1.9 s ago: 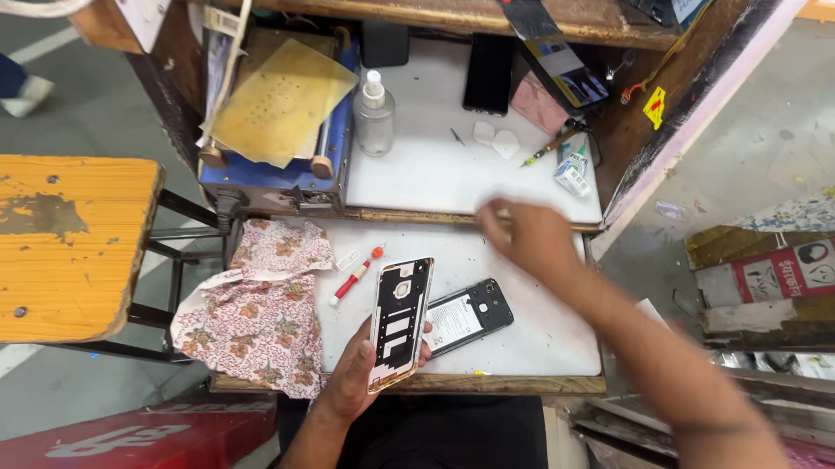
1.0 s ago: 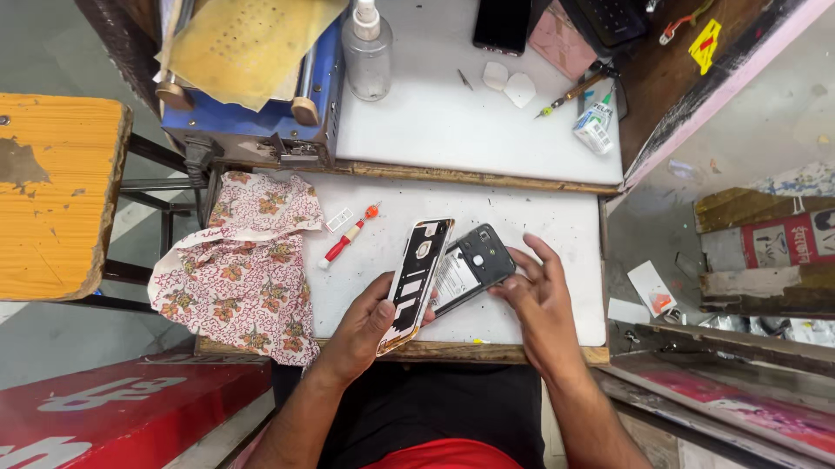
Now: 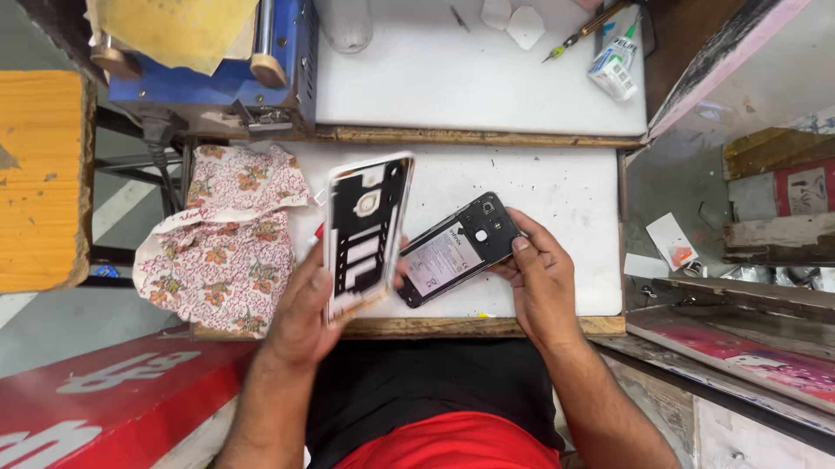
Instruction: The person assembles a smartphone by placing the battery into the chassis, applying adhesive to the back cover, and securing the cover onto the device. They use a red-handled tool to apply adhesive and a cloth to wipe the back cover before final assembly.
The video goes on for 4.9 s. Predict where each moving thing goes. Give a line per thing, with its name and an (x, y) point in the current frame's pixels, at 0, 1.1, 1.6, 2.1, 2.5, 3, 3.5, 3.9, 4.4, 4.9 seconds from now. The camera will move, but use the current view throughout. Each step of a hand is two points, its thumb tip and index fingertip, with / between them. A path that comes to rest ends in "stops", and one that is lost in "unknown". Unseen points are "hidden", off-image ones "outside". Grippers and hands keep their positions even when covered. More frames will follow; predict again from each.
white phone back cover: (367, 237) (461, 254) (479, 282) (453, 281) (448, 278) (470, 276) (474, 306) (478, 276) (472, 265) (470, 256)
black smartphone body: (455, 250) (466, 264) (485, 290) (452, 287) (447, 283) (469, 281) (467, 287) (475, 264) (469, 256) (467, 256)
left hand: (341, 273)/(383, 226) (456, 302)/(442, 242) (462, 310)/(464, 271) (429, 297)/(431, 277) (426, 289)/(428, 267) (444, 293)/(441, 266) (435, 265)/(450, 286) (443, 296)/(440, 261) (455, 270)/(450, 259) (438, 263)/(429, 234)
right hand: (519, 241)/(507, 214) (526, 251)/(503, 219) (512, 279)/(508, 261) (480, 290)/(468, 260) (479, 278)/(466, 260) (523, 271)/(514, 254) (528, 278)/(529, 234) (522, 280)/(516, 262) (492, 268)/(491, 253) (503, 248)/(499, 241)

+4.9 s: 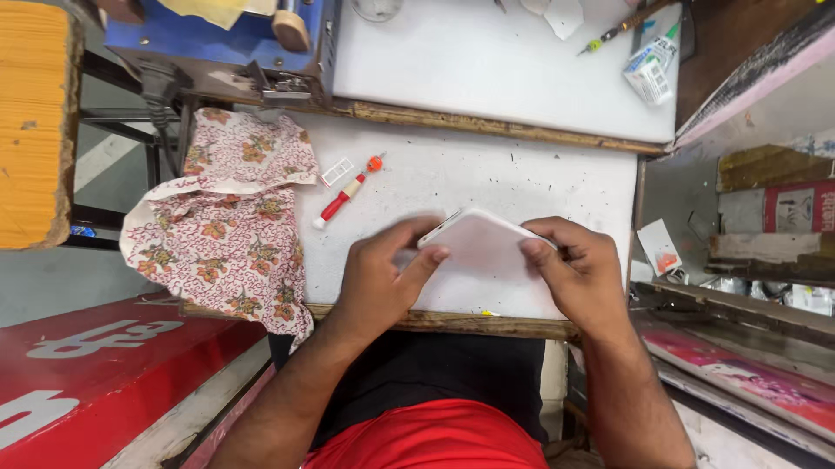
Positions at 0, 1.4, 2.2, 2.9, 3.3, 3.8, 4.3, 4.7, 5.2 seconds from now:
white phone back cover: (483, 248) (582, 234) (541, 248) (538, 245) (525, 245) (503, 245) (495, 242) (509, 243) (492, 222)
black smartphone body: (483, 248) (582, 253) (531, 277) (532, 275) (527, 254) (502, 250) (495, 246) (509, 250) (486, 237)
small white SIM tray: (337, 171) (336, 170) (519, 275) (534, 273) hidden hidden hidden hidden hidden
left hand: (450, 253)/(443, 221) (335, 182)/(319, 175) (498, 276)/(510, 253) (515, 279)/(511, 260) (479, 278)/(520, 241) (482, 263)/(521, 246) (480, 266)/(511, 243) (471, 256)/(505, 222) (463, 249)/(469, 215)
right hand: (516, 242)/(512, 234) (581, 260)/(592, 236) (543, 274)/(540, 255) (542, 275)/(531, 241) (525, 266)/(550, 225) (524, 251)/(534, 246) (527, 247)/(528, 241) (512, 251)/(509, 229) (508, 236)/(508, 215)

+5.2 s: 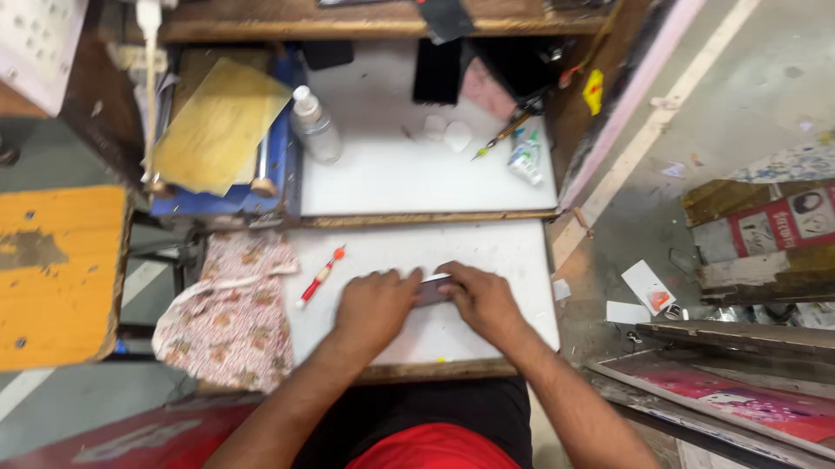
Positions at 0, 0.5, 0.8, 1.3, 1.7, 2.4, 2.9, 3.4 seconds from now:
white phone back cover: (431, 278) (411, 271) (410, 287) (408, 292) (437, 279) (452, 254) hidden hidden
black smartphone body: (428, 290) (414, 287) (412, 295) (408, 297) (433, 292) (460, 265) (444, 252) outside
left hand: (412, 302)/(411, 275) (388, 290)/(373, 271) (392, 301)/(384, 286) (404, 298)/(386, 274) (415, 299)/(405, 278) (442, 292)/(433, 266) (416, 261)/(422, 228) outside
right hand: (445, 286)/(441, 270) (438, 286)/(444, 264) (434, 296)/(435, 273) (434, 296)/(430, 285) (452, 287)/(443, 272) (498, 232)/(482, 227) (505, 227)/(464, 223) (485, 228)/(470, 257)

